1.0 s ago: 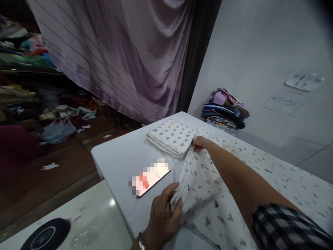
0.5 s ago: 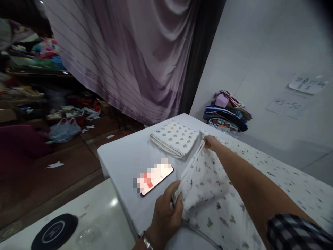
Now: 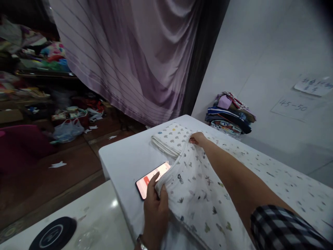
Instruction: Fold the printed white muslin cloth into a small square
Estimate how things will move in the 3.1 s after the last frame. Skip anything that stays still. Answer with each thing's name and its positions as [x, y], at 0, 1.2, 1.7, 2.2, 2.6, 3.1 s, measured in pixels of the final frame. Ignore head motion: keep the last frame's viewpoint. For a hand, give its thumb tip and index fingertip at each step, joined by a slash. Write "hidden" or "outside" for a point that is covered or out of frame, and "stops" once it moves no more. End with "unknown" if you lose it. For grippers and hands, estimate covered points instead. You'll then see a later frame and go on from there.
printed white muslin cloth: [216, 184] outside outside outside outside outside
left hand: [165, 186]/[158, 175] [161, 183]/[154, 165] [158, 178]/[152, 161] [156, 187]/[155, 168] [158, 191]/[159, 174] outside
right hand: [189, 130]/[189, 130] outside outside outside outside outside

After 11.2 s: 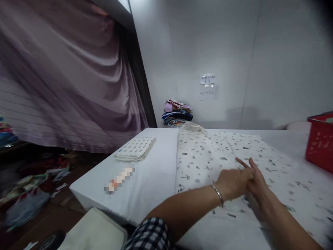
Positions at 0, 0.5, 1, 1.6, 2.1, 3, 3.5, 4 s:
printed white muslin cloth: [219, 160] [229, 165] [234, 165] [246, 170] [237, 169] [243, 175] [235, 172] [204, 178]
left hand: [244, 181]/[251, 171] [248, 200]/[253, 186] [256, 201]/[255, 197] [216, 198]/[222, 199] [206, 201]/[212, 200] [196, 200]/[200, 188] [185, 185]/[187, 176] [153, 165]/[155, 164]
right hand: [243, 158]/[232, 158] [238, 167]/[244, 160] [253, 191]/[251, 172] outside outside outside outside [230, 237]/[228, 231]

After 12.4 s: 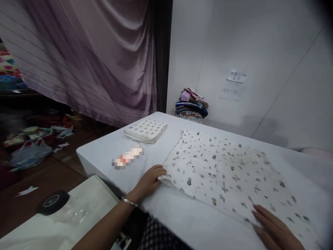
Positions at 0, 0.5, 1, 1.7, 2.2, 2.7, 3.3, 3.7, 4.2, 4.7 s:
printed white muslin cloth: [224, 172] [227, 176] [229, 172] [231, 174] [228, 173] [228, 174] [224, 172] stops
left hand: [160, 178]/[168, 175] [161, 180]/[164, 173] [172, 189]/[174, 184] [176, 177]/[177, 177] [176, 167]/[175, 167] [177, 148]/[179, 147] [171, 173]/[174, 173] [171, 177]/[174, 176] [191, 184]/[191, 185] [191, 191]/[192, 186]
right hand: [260, 235]/[253, 213] [234, 219]/[227, 206] [214, 206]/[208, 198] [228, 194]/[222, 190] [263, 208]/[259, 207] [318, 203]/[317, 204] [315, 236]/[308, 224] [297, 233]/[282, 216] [258, 214]/[249, 208] [259, 224]/[249, 210]

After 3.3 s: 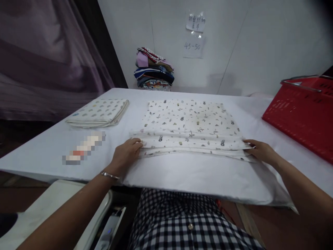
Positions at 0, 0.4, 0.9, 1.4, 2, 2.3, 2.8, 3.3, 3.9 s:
left hand: [139, 147]/[143, 145] [140, 150]/[144, 148] [161, 148]/[162, 149] [162, 154]/[163, 150] [165, 152]/[165, 150] [175, 153]/[175, 147] [183, 147]/[181, 147] [202, 149]/[199, 152] [201, 150]/[201, 151]
right hand: [246, 147]/[244, 142] [236, 150]/[229, 144] [214, 149]/[208, 148] [214, 155]/[208, 149] [215, 148]/[211, 148] [215, 147]/[211, 146] [216, 146]/[211, 145] [215, 147]/[210, 145] [215, 151]/[209, 145]

